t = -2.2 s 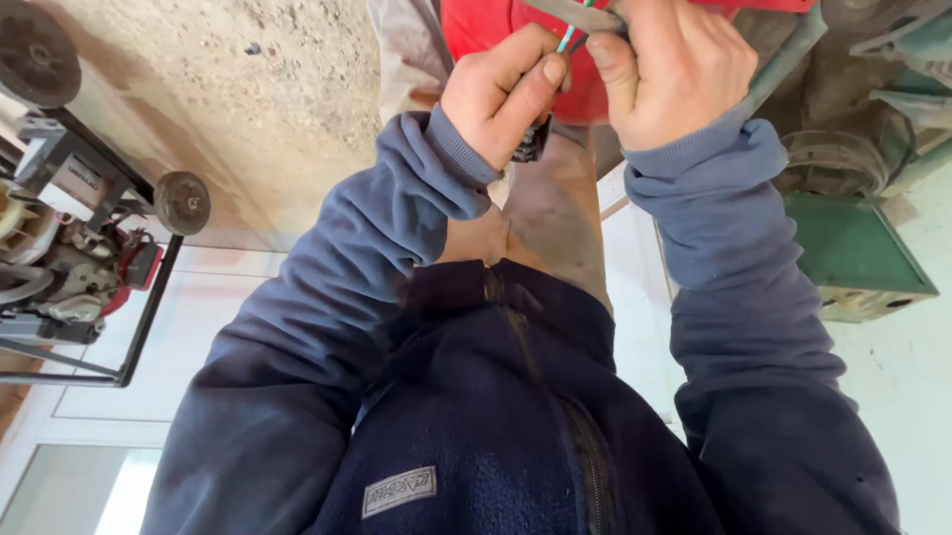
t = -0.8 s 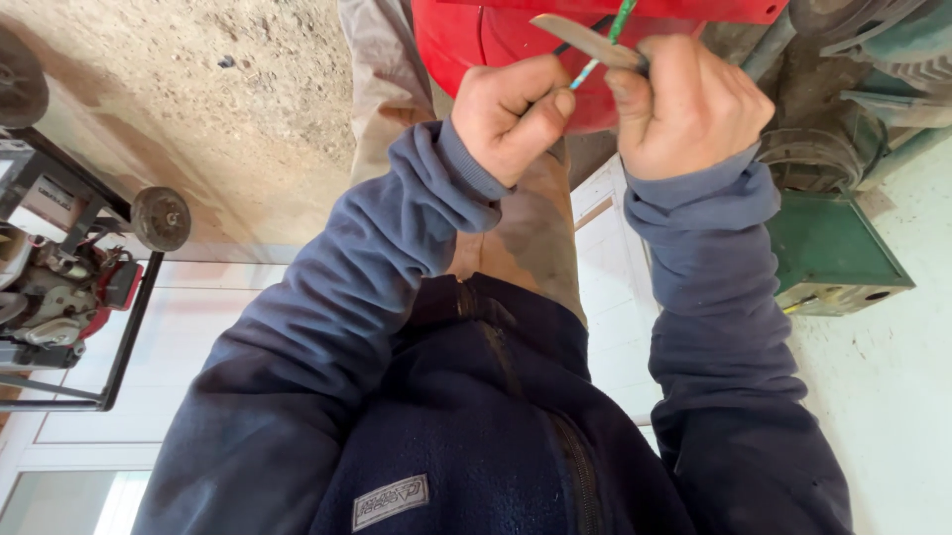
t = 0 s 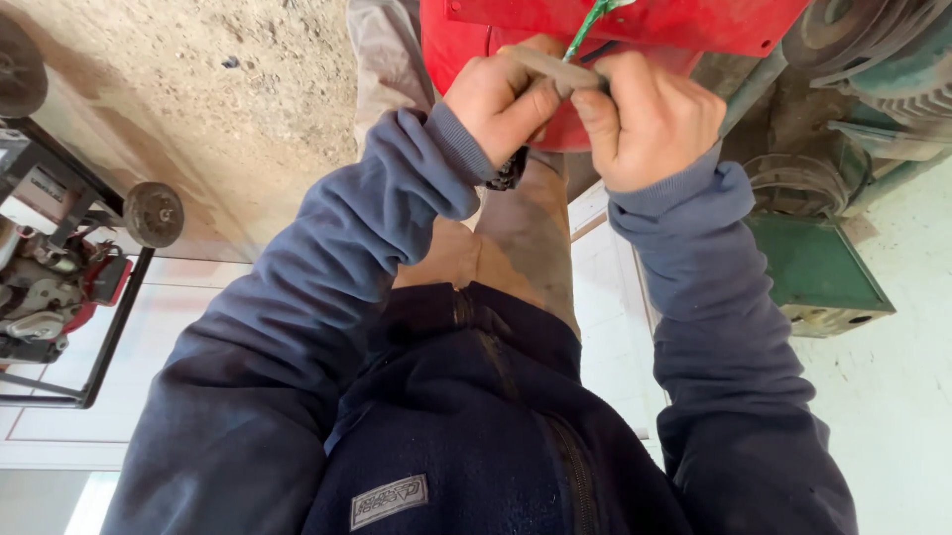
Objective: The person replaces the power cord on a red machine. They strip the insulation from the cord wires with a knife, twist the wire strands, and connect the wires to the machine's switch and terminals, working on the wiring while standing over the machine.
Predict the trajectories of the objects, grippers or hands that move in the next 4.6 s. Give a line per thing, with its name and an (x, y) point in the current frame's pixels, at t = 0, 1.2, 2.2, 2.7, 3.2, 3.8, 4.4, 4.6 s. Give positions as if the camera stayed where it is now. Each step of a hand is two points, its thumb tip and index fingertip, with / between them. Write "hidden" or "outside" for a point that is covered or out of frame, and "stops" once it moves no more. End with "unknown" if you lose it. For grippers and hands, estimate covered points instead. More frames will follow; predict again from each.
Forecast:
knife with black handle: (577, 77) (622, 92) (720, 95) (615, 97) (679, 68) (685, 40) (694, 58) (655, 65)
green and white power cord: (582, 33) (608, 29) (611, 7) (613, 22) (617, 19) (596, 11) (595, 13) (583, 13)
left hand: (558, 83)/(575, 76) (578, 93)/(584, 92) (573, 83)/(583, 85) (579, 111)/(580, 80) (583, 91)/(590, 82) (553, 75)/(564, 99) (560, 106)/(583, 99) (553, 105)/(564, 88)
right hand: (580, 89)/(606, 88) (621, 93)/(651, 99) (698, 90)/(725, 52) (602, 41)/(632, 35) (635, 25)/(642, 21) (625, 20)/(602, 24) (642, 63)/(612, 49) (581, 70)/(585, 54)

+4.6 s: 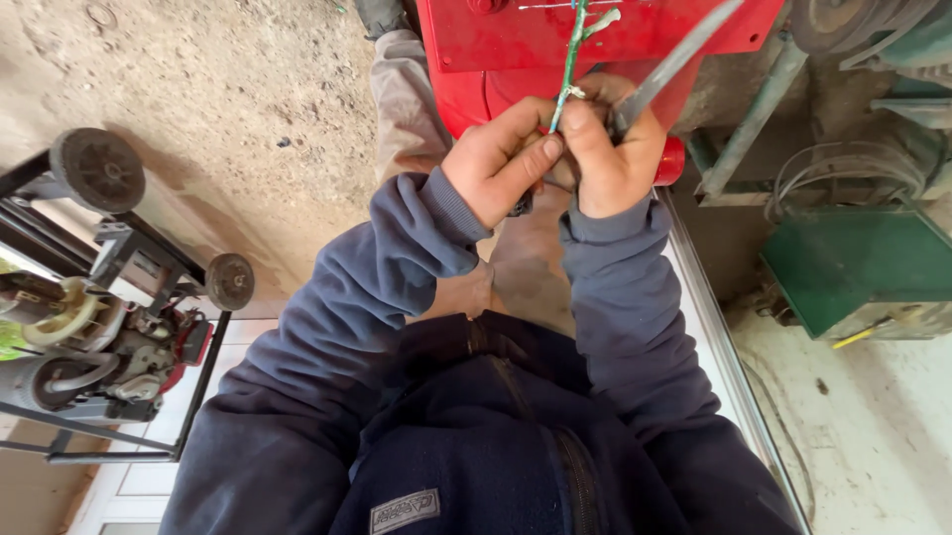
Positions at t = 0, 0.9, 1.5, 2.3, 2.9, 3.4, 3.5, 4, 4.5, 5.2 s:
knife with black handle: (646, 94) (697, 125) (644, 86) (611, 163) (601, 179) (600, 177) (600, 176) (599, 175) (571, 162) (653, 80)
green and white power cord: (571, 62) (584, 72) (576, 73) (580, 67) (570, 70) (567, 68) (566, 68) (565, 68) (549, 59) (554, 66)
left hand: (556, 144)/(566, 127) (569, 154)/(584, 151) (558, 149)/(560, 127) (562, 119)/(571, 83) (563, 116)/(559, 89) (560, 116)/(553, 97) (558, 117)/(554, 98) (558, 117)/(551, 97) (542, 113)/(533, 96) (533, 131)/(556, 93)
right hand: (577, 109)/(581, 95) (623, 107)/(629, 103) (583, 106)/(591, 102) (612, 216)/(618, 185) (598, 224)/(611, 190) (598, 220)/(610, 189) (599, 220)/(611, 190) (597, 218)/(609, 185) (564, 201)/(581, 160) (655, 103)/(655, 94)

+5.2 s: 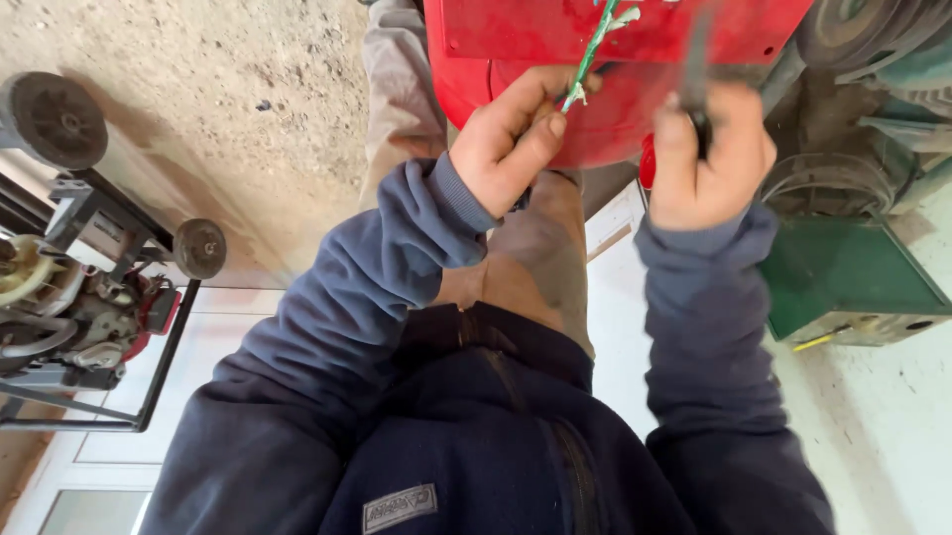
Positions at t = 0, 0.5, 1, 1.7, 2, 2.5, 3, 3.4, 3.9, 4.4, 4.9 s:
knife with black handle: (695, 82) (628, 99) (571, 114) (557, 110) (568, 26) (600, 26) (581, 30) (575, 69) outside outside outside
green and white power cord: (589, 56) (574, 53) (569, 51) (569, 55) (568, 59) (572, 68) (567, 69) (570, 52) (570, 55) (571, 55) (578, 51)
left hand: (560, 124)/(588, 86) (536, 108)/(555, 79) (535, 120)/(552, 92) (534, 125)/(547, 96) (531, 134)/(553, 106) (534, 139)/(552, 112) (531, 138)/(546, 116) (528, 131)/(540, 113) (526, 133)/(541, 117) (524, 137)/(538, 124) (531, 141)/(545, 131)
right hand: (695, 107)/(694, 97) (661, 4)/outside (575, 113)/(600, 121) (571, 108)/(614, 122) (594, 38)/(624, 52) (634, 53)/(649, 67) (613, 49)/(630, 63) (594, 75)/(624, 89) (641, 35)/(664, 52) outside outside

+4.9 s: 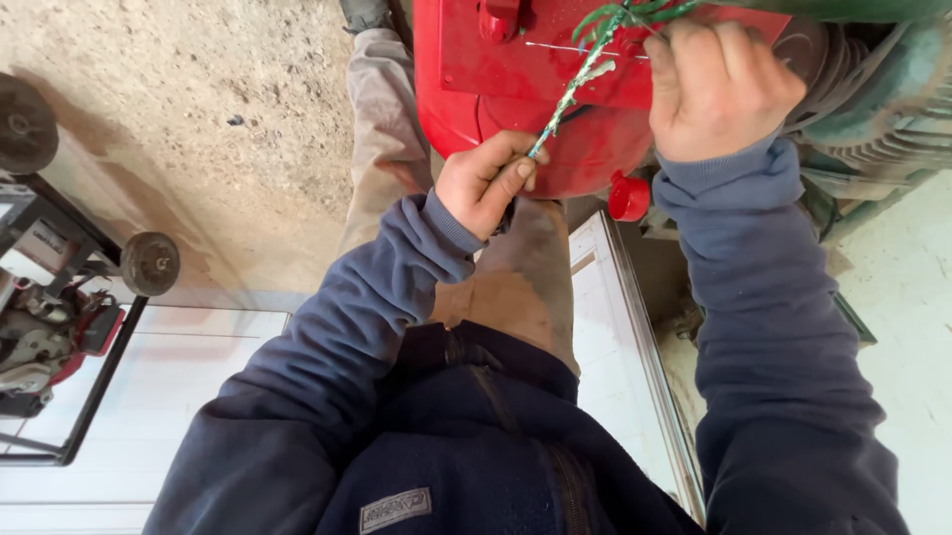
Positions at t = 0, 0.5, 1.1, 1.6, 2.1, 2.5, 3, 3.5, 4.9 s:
knife with black handle: (649, 28) (647, 18) hidden hidden hidden hidden (562, 114) hidden (568, 117)
green and white power cord: (574, 86) (577, 81) (572, 70) (565, 70) (565, 65) (565, 69) (560, 76) (565, 78) (551, 74)
left hand: (527, 164)/(539, 156) (532, 156)/(546, 147) (532, 155)/(544, 145) (521, 156)/(531, 148) (517, 153)/(528, 143) (520, 157)/(532, 146) (509, 162)/(520, 153) (516, 162)/(525, 155) (505, 151)/(514, 135)
right hand: (666, 50)/(676, 39) (660, 40)/(684, 34) (657, 62)/(667, 60) (597, 103)/(628, 114) (590, 100)/(621, 113) (599, 88)/(629, 109) (587, 112)/(611, 107) (659, 67)/(670, 56) (586, 136)/(586, 162)

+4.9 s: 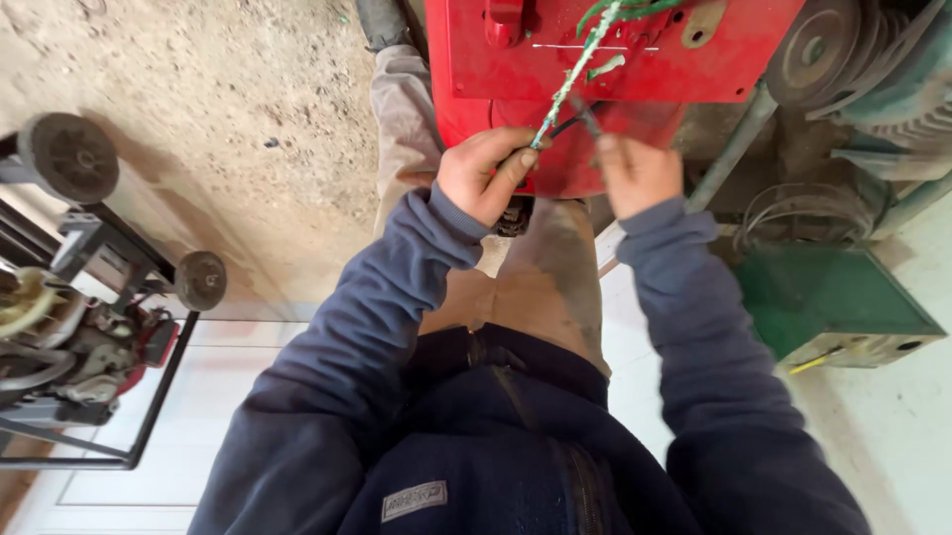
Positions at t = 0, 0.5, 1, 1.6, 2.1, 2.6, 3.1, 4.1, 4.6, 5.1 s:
knife with black handle: (589, 122) hidden hidden hidden hidden (667, 134) stops
green and white power cord: (571, 80) (573, 86) (578, 87) (596, 103) (593, 99) (583, 114) (574, 109) (721, 102) (673, 74) (701, 79)
left hand: (528, 157)/(537, 141) (541, 142)/(545, 88) (544, 127)/(553, 104) (566, 146)/(577, 119) (594, 131)/(572, 131) (577, 127)/(569, 131) (552, 121)/(571, 136) (560, 56)/(583, 34) (627, 132)/(618, 97) (674, 117)/(647, 119)
right hand: (608, 139)/(609, 164) (568, 143)/(574, 119) (558, 130)/(574, 119) (595, 130)/(588, 133) (589, 144)/(596, 141) (602, 139)/(576, 137) (600, 99)/(597, 101) (732, 95)/(706, 76) (689, 73)/(667, 74) (698, 89)/(710, 93)

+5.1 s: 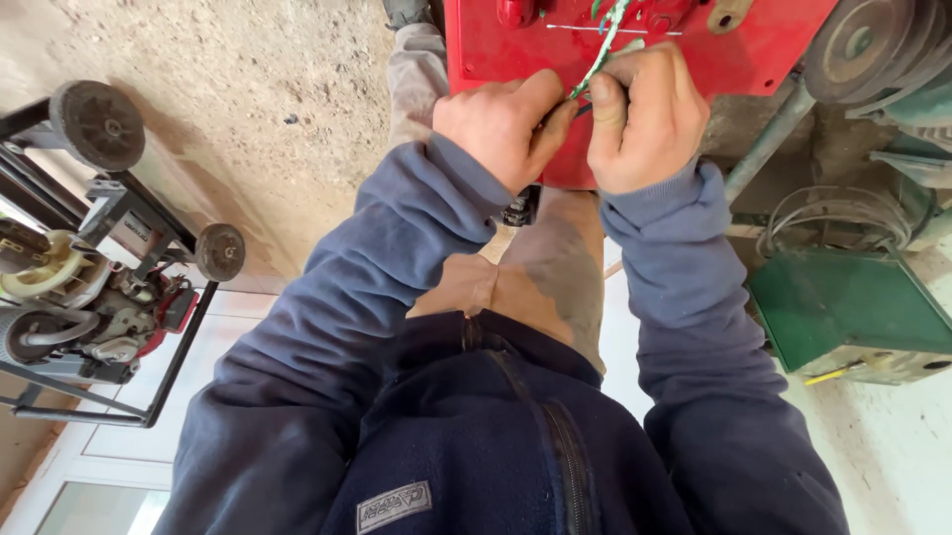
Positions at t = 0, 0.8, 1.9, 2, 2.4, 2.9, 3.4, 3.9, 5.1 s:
green and white power cord: (601, 56) (584, 73) (533, 70) (528, 66) (533, 76) (520, 81) (518, 118) (506, 79) (525, 76)
left hand: (573, 101)/(545, 104) (538, 141)/(551, 91) (527, 84)/(535, 68) (525, 84)/(531, 64) (533, 88)/(532, 85) (512, 105)/(526, 99) (510, 130)/(533, 128) (498, 100)/(501, 95) (474, 24)/(484, 22)
right hand: (596, 68)/(612, 73) (528, 214)/(537, 211) (569, 122)/(591, 101) (522, 125)/(538, 97) (549, 100)/(544, 119) (540, 88)/(521, 98) (437, 158)/(447, 187) (727, 193)/(705, 171) (530, 217)/(517, 228)

